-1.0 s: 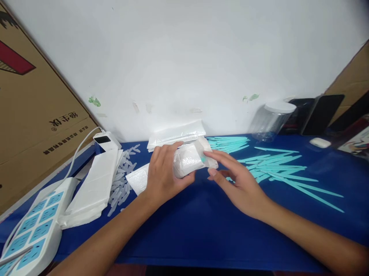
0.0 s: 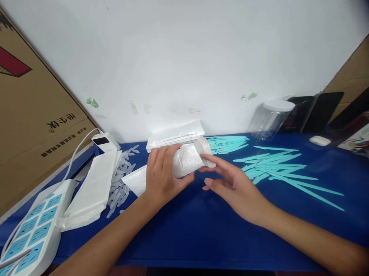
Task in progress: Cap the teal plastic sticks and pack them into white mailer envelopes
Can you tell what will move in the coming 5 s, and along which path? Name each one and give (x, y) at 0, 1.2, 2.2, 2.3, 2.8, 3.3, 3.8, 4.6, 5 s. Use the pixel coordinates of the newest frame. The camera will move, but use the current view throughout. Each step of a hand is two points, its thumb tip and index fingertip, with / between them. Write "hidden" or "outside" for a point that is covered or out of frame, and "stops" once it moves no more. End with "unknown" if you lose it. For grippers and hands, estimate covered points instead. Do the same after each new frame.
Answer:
white bubble mailer envelope: (175, 164) (180, 167) (181, 171) stops
teal plastic stick: (251, 158) (251, 158) (251, 158) (251, 158) (247, 158) (231, 146) (210, 163) (206, 160) (206, 164)
translucent plastic cap: hidden hidden (137, 183) (137, 183) (139, 183) (156, 145) (179, 161) (180, 160) (185, 164)
left hand: (189, 167)/(182, 147) (196, 176)/(192, 149) unknown
right hand: (205, 181)/(199, 158) (202, 174)/(195, 167) (252, 155)/(252, 157) (253, 154)/(252, 157) (246, 155)/(252, 157) (232, 146)/(234, 147) (214, 163)/(215, 166) (217, 161)/(215, 163) (213, 164)/(214, 167)

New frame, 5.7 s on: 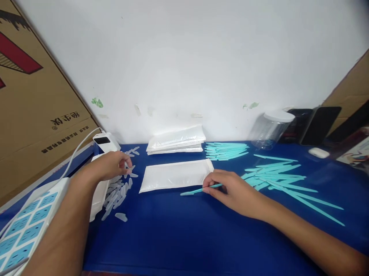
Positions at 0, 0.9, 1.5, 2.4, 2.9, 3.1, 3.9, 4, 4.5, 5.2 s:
teal plastic stick: (201, 190) (201, 173) stops
teal plastic stick: hidden hidden hidden hidden (214, 166) (212, 167) (209, 170) (209, 172) (203, 166) (199, 172)
translucent plastic cap: (186, 194) (183, 171) stops
translucent plastic cap: hidden (156, 147) (181, 165) (183, 164) (184, 165) (184, 166) (188, 169) (190, 170) (184, 164) (183, 169)
left hand: (136, 172)/(131, 169) (160, 151)/(160, 146) (183, 166)/(180, 163) (183, 165)/(182, 163) (183, 164)/(182, 165) (183, 163)/(182, 167) (189, 167)/(187, 174) (191, 169)/(189, 175) (183, 163)/(181, 168) (129, 186)/(132, 178)
right hand: (206, 188)/(205, 192) (215, 160)/(211, 161) (238, 152)/(231, 148) (237, 149)/(235, 151) (217, 167)/(211, 167) (217, 169)/(211, 168) (213, 171)/(207, 172) (212, 173)/(207, 174) (212, 170)/(208, 166) (219, 162)/(219, 165)

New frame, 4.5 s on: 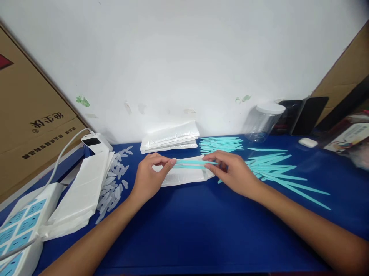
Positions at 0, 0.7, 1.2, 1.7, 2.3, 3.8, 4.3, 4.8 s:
teal plastic stick: (197, 163) (193, 169) stops
teal plastic stick: hidden hidden hidden hidden (207, 159) (202, 165) (203, 161) (194, 167)
translucent plastic cap: hidden hidden (133, 168) (169, 161) (175, 163) (181, 168) (185, 165) (177, 166)
left hand: (176, 161)/(175, 166) (123, 187)/(126, 178) (137, 171)/(130, 171) (169, 162)/(169, 161) (176, 164)/(174, 165) (183, 167)/(178, 172) (159, 150)/(158, 150) unknown
right hand: (206, 165)/(202, 161) (213, 157)/(213, 161) (232, 147)/(231, 149) (231, 147)/(232, 149) (210, 158)/(212, 161) (206, 164)/(203, 164) (207, 158)/(207, 166) (200, 165)/(199, 169)

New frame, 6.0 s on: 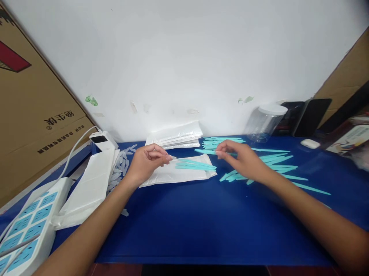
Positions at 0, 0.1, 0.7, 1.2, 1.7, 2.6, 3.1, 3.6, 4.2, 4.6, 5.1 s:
teal plastic stick: (215, 153) (209, 160) (207, 161) (208, 159) (209, 158) (206, 164) (203, 164) (199, 163) stops
translucent plastic cap: (173, 158) (176, 160) (180, 159) (181, 159) (181, 158) (185, 162) (185, 161) hidden hidden hidden hidden
translucent plastic cap: hidden hidden hidden hidden hidden hidden hidden hidden hidden (137, 157) (177, 158)
left hand: (173, 157)/(166, 156) (177, 160)/(169, 160) (178, 157)/(175, 161) (179, 157)/(176, 161) (179, 156)/(175, 161) (185, 162)/(182, 165) (163, 149)/(160, 152) unknown
right hand: (218, 152)/(219, 154) (212, 158)/(213, 161) (209, 162)/(210, 163) (210, 161)/(211, 162) (211, 160)/(212, 162) (207, 167)/(206, 163) (205, 166)/(204, 164) (210, 157)/(208, 160) (226, 143)/(226, 146) (231, 150)/(230, 151) (225, 146)/(223, 148)

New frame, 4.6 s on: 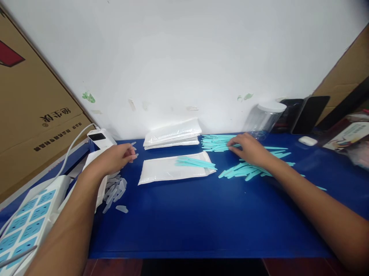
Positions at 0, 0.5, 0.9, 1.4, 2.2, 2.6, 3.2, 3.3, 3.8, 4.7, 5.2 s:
white bubble mailer envelope: (176, 168) (176, 168) (176, 168) (176, 168) (176, 168) (176, 168) (176, 168) (176, 168) (181, 167) stops
teal plastic stick: hidden (222, 143) (207, 157) (207, 158) (205, 164) (202, 161) hidden hidden hidden hidden hidden
bunch of capped teal sticks: hidden hidden hidden hidden hidden hidden (193, 161) (194, 162) (201, 163) (219, 165) (215, 169)
translucent plastic cap: (136, 155) (177, 156) (181, 157) (182, 158) (187, 164) (184, 159) hidden hidden hidden hidden hidden
left hand: (139, 157)/(135, 159) (176, 157)/(175, 155) (181, 159)/(180, 157) (180, 158)/(181, 156) (187, 163)/(185, 166) (183, 169)/(180, 150) (187, 183)/(182, 153) (188, 185)/(182, 152) (187, 180)/(181, 161) (187, 183)/(188, 156) (186, 183)/(190, 153)
right hand: (230, 148)/(229, 148) (224, 144)/(222, 146) (210, 157)/(206, 157) (210, 161)/(206, 158) (204, 168)/(201, 163) (200, 161)/(198, 159) (199, 166)/(196, 163) (205, 164)/(199, 164) unknown

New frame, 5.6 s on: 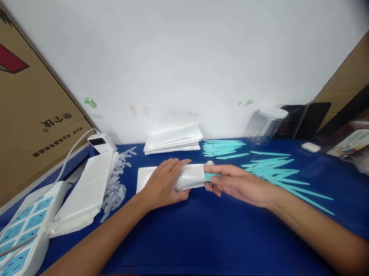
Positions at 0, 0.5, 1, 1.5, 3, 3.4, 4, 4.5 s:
white bubble mailer envelope: (179, 178) (183, 178) (188, 167) (190, 163) (205, 167) (203, 158) (187, 159) (187, 125)
left hand: (186, 188)/(191, 162) (195, 189)/(199, 164) (187, 184)/(181, 152) (184, 180)/(182, 163) (199, 199)/(185, 169) (198, 182)/(195, 168) (194, 176)/(190, 166) (184, 168)/(183, 168)
right hand: (208, 177)/(206, 183) (204, 171)/(206, 185) (221, 152)/(220, 162) (229, 153)/(230, 138) (210, 182)/(214, 184) (216, 165)/(212, 166) (200, 190)/(191, 180) (202, 151)/(197, 141)

